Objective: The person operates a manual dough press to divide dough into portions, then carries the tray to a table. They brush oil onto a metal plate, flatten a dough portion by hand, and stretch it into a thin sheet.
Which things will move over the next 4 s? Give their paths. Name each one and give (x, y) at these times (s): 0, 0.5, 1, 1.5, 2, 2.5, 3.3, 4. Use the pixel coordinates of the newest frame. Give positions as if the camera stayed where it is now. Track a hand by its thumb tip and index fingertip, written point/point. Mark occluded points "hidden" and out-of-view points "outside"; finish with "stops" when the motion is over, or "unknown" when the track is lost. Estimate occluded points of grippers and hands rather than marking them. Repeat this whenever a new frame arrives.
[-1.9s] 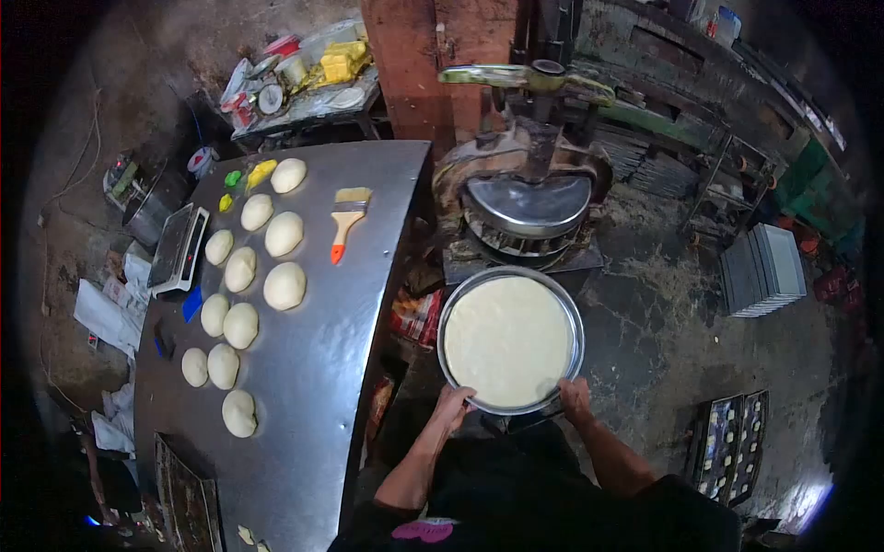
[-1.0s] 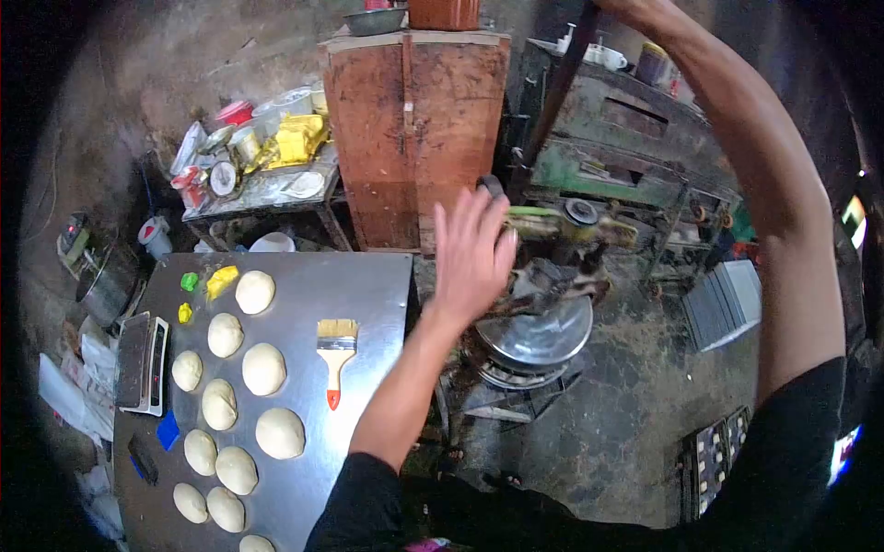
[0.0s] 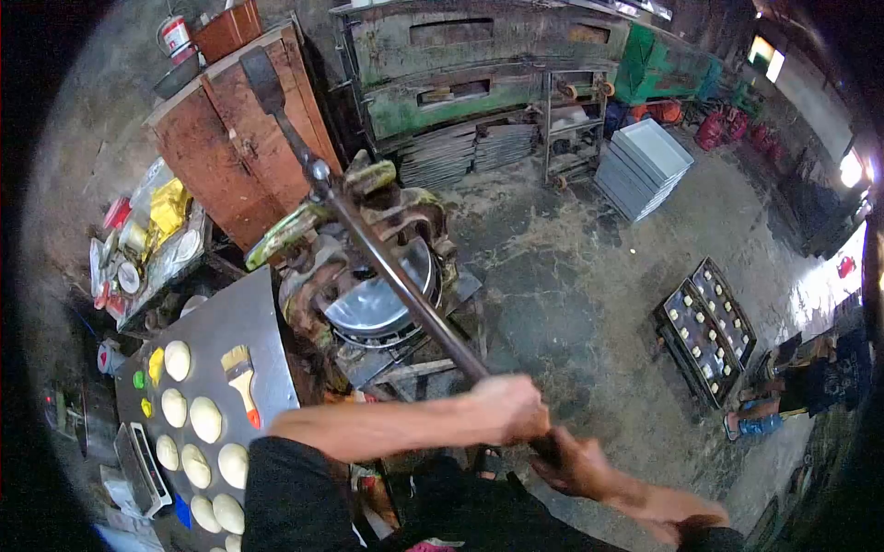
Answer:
round metal pan with handle: (387, 326) (387, 326) (387, 326) (387, 326) (387, 326) (397, 320) (632, 461) (741, 487)
long metal press lever: (394, 273) (408, 304) (392, 299) (402, 289) (266, 130) (279, 74) hidden hidden
dough sheet cut into segments: hidden hidden hidden hidden hidden hidden (620, 457) (728, 484)
left hand: (519, 429)/(518, 426) (409, 264)/(402, 222) (505, 435)/(499, 430) (504, 422)/(503, 415) outside (288, 155)/(287, 130) (597, 385)/(591, 390) (751, 428)/(737, 436)
right hand: (529, 467)/(540, 444) (522, 457)/(540, 440) (508, 456)/(525, 433) (510, 442)/(518, 419) (619, 242)/(496, 278) (436, 324)/(420, 341) (653, 508)/(631, 508) (707, 539)/(703, 532)

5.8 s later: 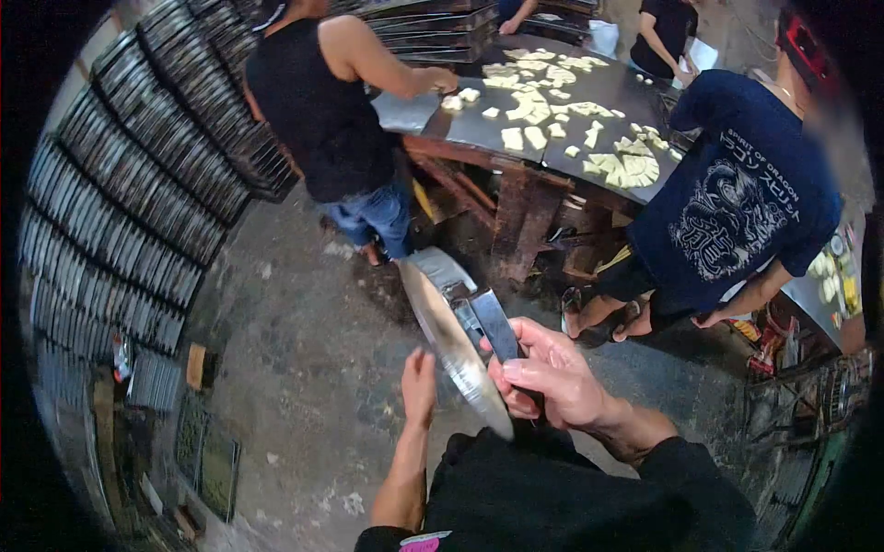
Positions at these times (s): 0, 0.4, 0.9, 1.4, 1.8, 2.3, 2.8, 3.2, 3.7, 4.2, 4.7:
round metal pan with handle: (453, 338) (544, 117) (537, 61) (589, 54) (610, 87) (608, 96) (608, 100) (610, 97) (612, 95) (621, 64) (622, 74)
dough sheet cut into segments: (445, 338) (537, 98) (533, 68) hidden hidden hidden hidden hidden hidden (618, 99) (614, 101)
left hand: (429, 355)/(422, 348) (571, 109)/(563, 81) (548, 57)/(548, 54) (595, 42)/(594, 40) (587, 79)/(595, 83) (580, 92)/(586, 95) (597, 111)/(600, 107) (604, 108)/(607, 103) (606, 101)/(608, 97) (619, 91)/(617, 91) (599, 67)/(603, 67)
right hand: (512, 360)/(490, 340) (574, 69)/(570, 76) (553, 37)/(552, 41) (598, 42)/(597, 44) (600, 75)/(604, 76) (594, 97)/(597, 99) (599, 90)/(602, 91) (602, 84)/(605, 87) (605, 74)/(609, 77) (625, 49)/(629, 52) (615, 66)/(618, 67)

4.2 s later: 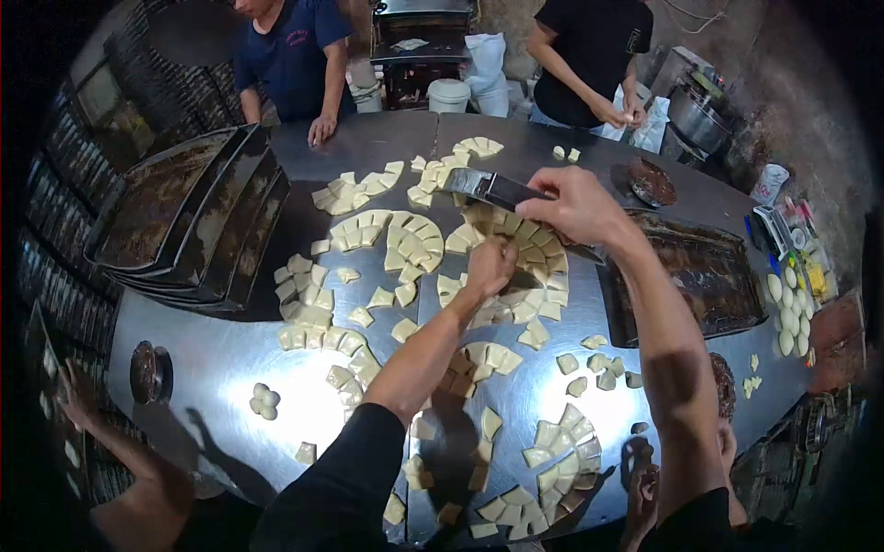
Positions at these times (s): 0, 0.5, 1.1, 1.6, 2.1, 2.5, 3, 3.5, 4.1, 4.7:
round metal pan with handle: (514, 207) (516, 234) (533, 197) (613, 232) (614, 389) outside outside hidden (773, 508) (784, 405)
left hand: (515, 254)/(509, 246) (462, 196)/(470, 193) (430, 208)/(427, 201) (497, 343)/(503, 322) (499, 339)/(503, 330) (362, 481)/(371, 472) outside outside (771, 500)/(773, 486) (782, 409)/(779, 399)
right hand: (527, 211)/(538, 200) (497, 275)/(508, 257) (564, 237)/(573, 227) (654, 258)/(653, 253) (658, 485)/(661, 468) unknown

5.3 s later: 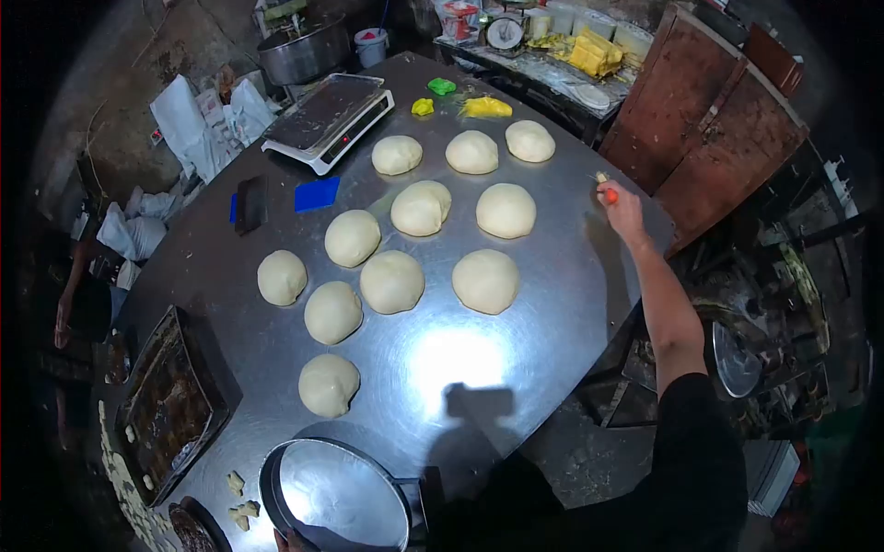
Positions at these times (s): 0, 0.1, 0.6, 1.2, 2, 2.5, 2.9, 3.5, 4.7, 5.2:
round metal pan with handle: (336, 497) (336, 495) (362, 467) (349, 470) (341, 476) (349, 471) (336, 474) (321, 490) stops
pastry brush with orange-tipped handle: (605, 188) (588, 211) (360, 529) outside (288, 467) (323, 449) (467, 407) (619, 264) (612, 243) (612, 243)
large pale dough portion: (506, 210) (506, 210) (506, 210) (506, 210) (506, 210) (506, 210) (506, 210) (506, 210) (517, 230) (466, 421)
left hand: (287, 527)/(287, 527) (284, 526)/(283, 525) (284, 510)/(279, 503) (273, 514)/(269, 506) (267, 520)/(264, 510) (271, 512)/(267, 504) (266, 510)/(257, 503) (487, 254)/(473, 240) (488, 332)/(468, 312) (455, 414)/(428, 399)
right hand: (599, 199)/(593, 195) (585, 225)/(584, 221) outside outside (294, 501)/(288, 496) (334, 507)/(327, 506) (470, 414)/(473, 405) (623, 288)/(621, 276) (509, 240)/(517, 220) (467, 402)/(478, 387)

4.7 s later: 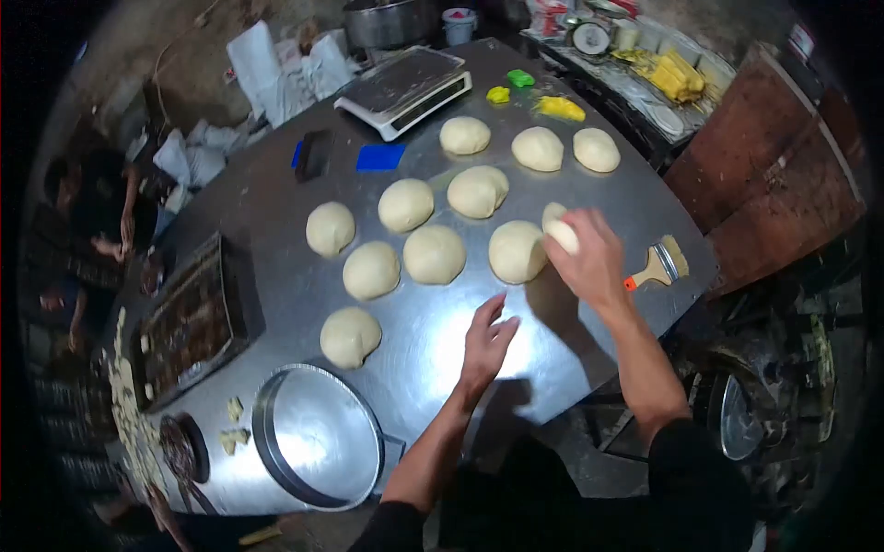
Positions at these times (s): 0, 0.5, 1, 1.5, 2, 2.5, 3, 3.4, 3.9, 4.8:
round metal pan with handle: (319, 436) (319, 436) (319, 436) (319, 436) (319, 436) (319, 436) (319, 436) (319, 436) (339, 454) (340, 467)
large pale dough portion: (562, 230) (472, 401) (486, 404) (488, 376) (487, 389) (479, 393) (321, 451) (310, 441) (345, 457) (340, 463)
left hand: (514, 322)/(501, 298) (463, 392)/(442, 372) (510, 413)/(508, 375) (495, 369)/(486, 329) (475, 461)/(485, 424) (473, 366)/(474, 360) (278, 455)/(290, 437) (314, 465)/(293, 434) (329, 460)/(309, 431) (319, 466)/(300, 438)
right hand: (552, 238)/(564, 221) (477, 383)/(491, 373) (452, 410)/(455, 371) (482, 367)/(478, 333) (514, 425)/(505, 394) (513, 385)/(512, 370) (324, 462)/(329, 433) (280, 443)/(285, 413) (326, 447)/(325, 418) (317, 446)/(328, 419)

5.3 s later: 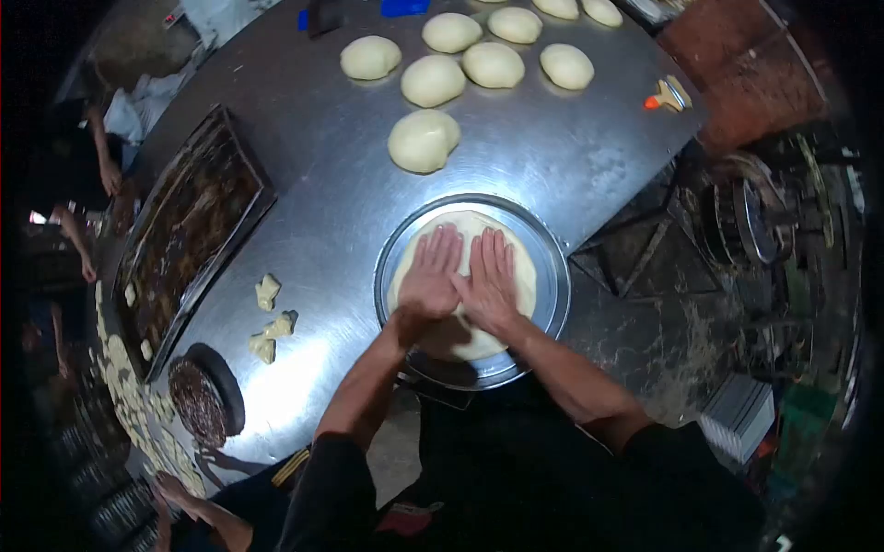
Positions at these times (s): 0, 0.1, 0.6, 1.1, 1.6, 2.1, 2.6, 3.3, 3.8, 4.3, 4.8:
round metal pan with handle: (472, 293) (479, 290) (481, 277) (485, 265) (481, 283) (462, 291) (459, 297) (476, 289) (500, 286) (484, 285) (494, 278)
large pale dough portion: (464, 284) (476, 285) (482, 277) (489, 266) (477, 280) (454, 293) (456, 295) (476, 287) (500, 283) (483, 284) (494, 276)
left hand: (464, 281)/(457, 236) (467, 284)/(449, 241) (472, 285)/(453, 245) (475, 262)/(447, 220) (397, 250)/(381, 222) (372, 295)/(363, 270) (438, 275)/(421, 238) (455, 279)/(432, 242) (488, 255)/(478, 218) (468, 257)/(455, 220) (475, 255)/(453, 217)
right hand: (454, 277)/(477, 239) (481, 274)/(499, 233) (489, 241)/(484, 222) (473, 227)/(460, 197) (451, 258)/(453, 218) (396, 303)/(389, 258) (450, 264)/(449, 226) (473, 252)/(469, 218) (489, 243)/(502, 208) (486, 248)/(482, 210) (488, 235)/(493, 195)

